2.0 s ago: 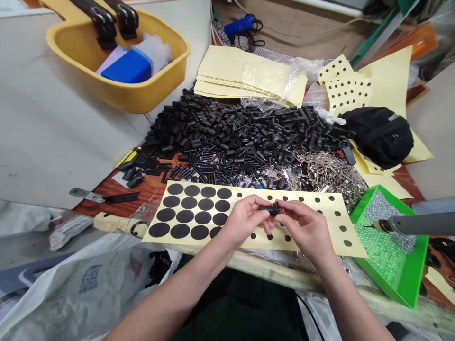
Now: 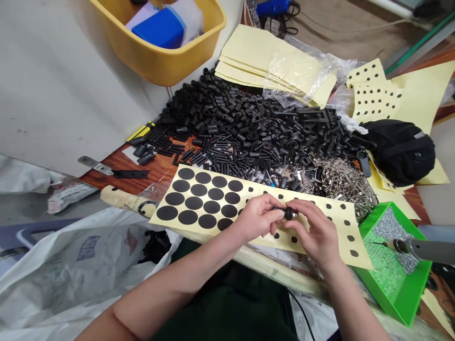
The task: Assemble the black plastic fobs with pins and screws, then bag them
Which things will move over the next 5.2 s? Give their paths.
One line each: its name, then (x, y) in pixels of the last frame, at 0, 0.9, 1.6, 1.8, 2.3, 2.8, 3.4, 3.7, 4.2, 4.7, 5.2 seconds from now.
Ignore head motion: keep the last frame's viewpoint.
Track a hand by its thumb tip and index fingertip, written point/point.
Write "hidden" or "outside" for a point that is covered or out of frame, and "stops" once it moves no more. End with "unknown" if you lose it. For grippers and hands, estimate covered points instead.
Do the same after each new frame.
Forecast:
left hand: (283, 214)/(283, 211) (282, 214)/(283, 206) (285, 220)/(285, 215) (286, 218)/(284, 211) (288, 220)/(285, 212) (288, 212)/(282, 208) (288, 210)/(282, 209) (290, 210)/(283, 212) (292, 214)/(286, 212) (286, 215)/(284, 218) (287, 213)/(285, 221)
right hand: (285, 220)/(287, 207) (288, 220)/(291, 198) (297, 208)/(291, 226) (300, 216)/(297, 201) (289, 228)/(293, 201) (290, 219)/(293, 197) (291, 211)/(289, 204) (290, 214)/(290, 206) (294, 217)/(292, 202) (292, 219)/(289, 206) (290, 218)/(288, 208)

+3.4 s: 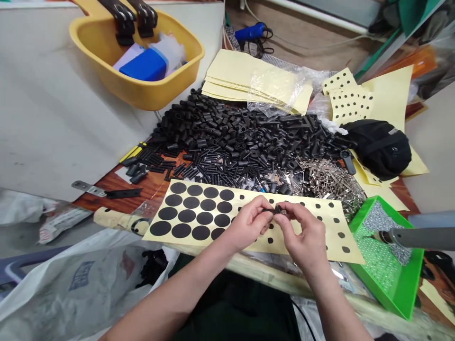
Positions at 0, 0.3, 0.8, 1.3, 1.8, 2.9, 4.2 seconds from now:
small black plastic flanged knob: (277, 210) (278, 214) (281, 214) (280, 219) (281, 215) (283, 219) (281, 215)
left hand: (276, 214)/(271, 214) (278, 214)/(272, 216) (280, 217)/(276, 216) (276, 219)/(275, 222) (277, 217)/(276, 225) (275, 221)/(281, 225) (281, 219)/(276, 214)
right hand: (279, 214)/(278, 207) (278, 218)/(279, 209) (283, 220)/(281, 206) (282, 223)/(277, 209) (279, 222)/(279, 212) (280, 226)/(281, 215) (291, 215)/(289, 216)

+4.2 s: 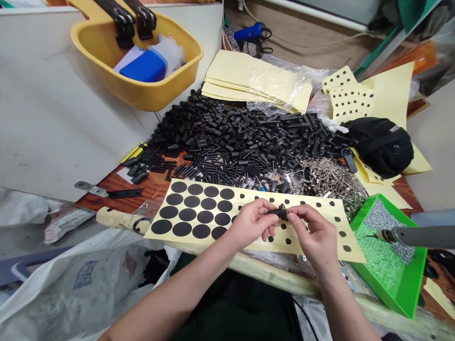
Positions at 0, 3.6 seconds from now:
left hand: (281, 218)/(276, 213) (280, 118)/(276, 114)

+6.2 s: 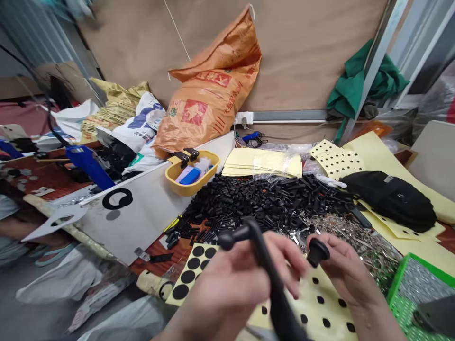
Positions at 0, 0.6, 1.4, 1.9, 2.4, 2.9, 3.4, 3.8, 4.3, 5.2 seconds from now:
small black plastic flanged knob: (317, 252) (306, 264) (306, 277) (298, 283) (292, 279) (291, 276) (286, 276) (287, 276) (292, 293) (299, 298)
black plastic fob arm with ring hole: hidden (273, 262) (277, 283) (280, 289) (282, 284) (280, 282) (280, 282) (277, 284) (277, 299) (285, 302)
right hand: (322, 245)/(316, 249) (315, 268)/(314, 263) (315, 279)/(312, 275) (309, 289)/(306, 285) (304, 288)/(298, 281) (301, 286)/(295, 278) (297, 285)/(290, 279) (296, 288)/(291, 280) (296, 292)/(290, 277) (302, 294)/(296, 288)

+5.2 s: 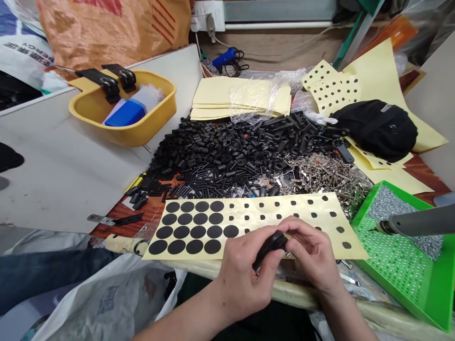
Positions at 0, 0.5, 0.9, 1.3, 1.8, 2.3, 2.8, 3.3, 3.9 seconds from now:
small black plastic flanged knob: (282, 242) (272, 241) (273, 245) (272, 251) (275, 230) (284, 231) (281, 229) (281, 231) (275, 248)
black plastic fob arm with ring hole: (267, 248) (267, 232) (267, 237) (269, 242) (265, 233) (269, 237) (270, 238) (271, 240) (261, 242)
left hand: (277, 253)/(285, 233) (266, 238)/(270, 223) (269, 245)/(276, 227) (269, 250)/(274, 232) (276, 243)/(272, 217) (273, 243)/(276, 219) (275, 241)/(277, 218) (274, 243)/(276, 214) (265, 249)/(278, 233)
right hand: (286, 239)/(279, 233) (281, 247)/(276, 226) (283, 249)/(275, 231) (287, 257)/(279, 238) (286, 235)/(283, 221) (292, 236)/(289, 233) (289, 236)/(286, 232) (288, 237)/(285, 232) (280, 248)/(278, 232)

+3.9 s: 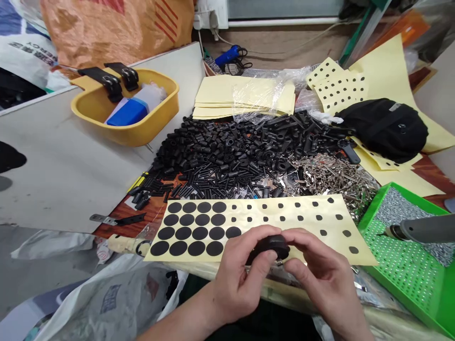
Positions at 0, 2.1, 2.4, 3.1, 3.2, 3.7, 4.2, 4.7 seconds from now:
black plastic fob arm with ring hole: (266, 246) (323, 247) (327, 245) (341, 244) (338, 242) (333, 240) stops
gray electric screwdriver: (429, 229) outside outside outside outside outside outside outside
left hand: (271, 254)/(284, 238) (333, 220)/(318, 224) (338, 219)/(324, 222) (360, 224)/(339, 221) (354, 222)/(335, 220) (349, 220)/(328, 217) stops
right hand: (286, 254)/(284, 236) outside unknown

